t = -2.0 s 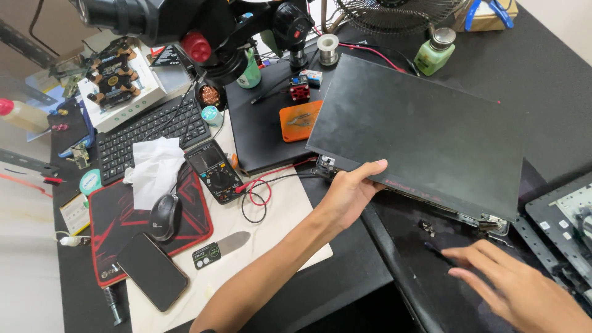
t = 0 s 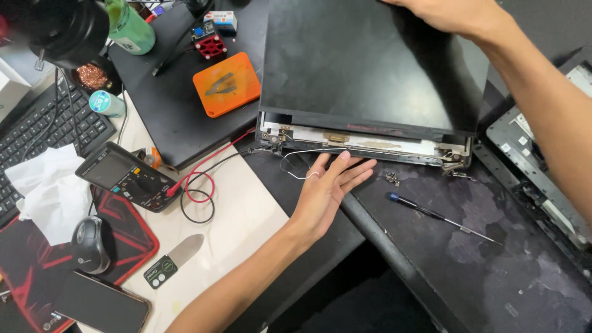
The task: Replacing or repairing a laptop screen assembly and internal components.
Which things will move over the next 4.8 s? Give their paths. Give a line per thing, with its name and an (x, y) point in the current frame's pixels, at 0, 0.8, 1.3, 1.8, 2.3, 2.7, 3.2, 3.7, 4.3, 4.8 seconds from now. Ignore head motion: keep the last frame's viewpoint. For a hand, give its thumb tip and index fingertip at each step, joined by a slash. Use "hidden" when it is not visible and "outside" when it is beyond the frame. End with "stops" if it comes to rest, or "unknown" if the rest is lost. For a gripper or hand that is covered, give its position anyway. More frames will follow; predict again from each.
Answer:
laptop screen assembly: (372, 69) (369, 87) (369, 89) (374, 93) (371, 95) stops
left hand: (344, 154)/(354, 146) (336, 148)/(353, 153) (335, 147)/(350, 155) (323, 204)/(321, 193) (281, 157)/(292, 125) (281, 155)/(285, 126) (279, 157)/(282, 130) stops

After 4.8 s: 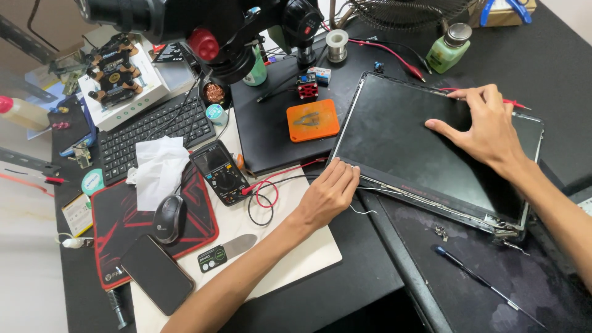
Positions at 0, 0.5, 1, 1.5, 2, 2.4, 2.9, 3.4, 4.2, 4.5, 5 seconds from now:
left hand: (345, 185)/(354, 166) (346, 185)/(357, 165) (349, 184)/(360, 163) (348, 185)/(362, 162) (349, 179)/(362, 160) (348, 180)/(363, 161) (348, 181)/(362, 159) (346, 182)/(360, 159) (344, 181)/(357, 154) stops
right hand: (430, 127)/(454, 101) (431, 128)/(456, 99) (434, 130)/(448, 110) (561, 123)/(564, 110) (548, 161)/(561, 132) (534, 173)/(555, 133) (525, 169)/(543, 133) (509, 163)/(542, 131) (510, 163)/(545, 129) (509, 164)/(541, 134) (506, 163)/(529, 139)

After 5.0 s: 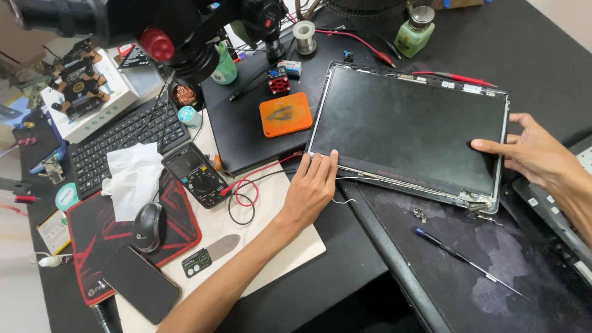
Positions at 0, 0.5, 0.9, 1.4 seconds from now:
laptop screen assembly: (407, 134) (407, 134) (418, 130) (419, 138)
left hand: (324, 176)/(331, 149) (324, 180)/(331, 149) (331, 159)/(327, 127) (324, 109)/(330, 114)
right hand: (479, 146)/(498, 122) (491, 125)/(495, 112) (501, 114)/(504, 102) (512, 115)/(510, 101)

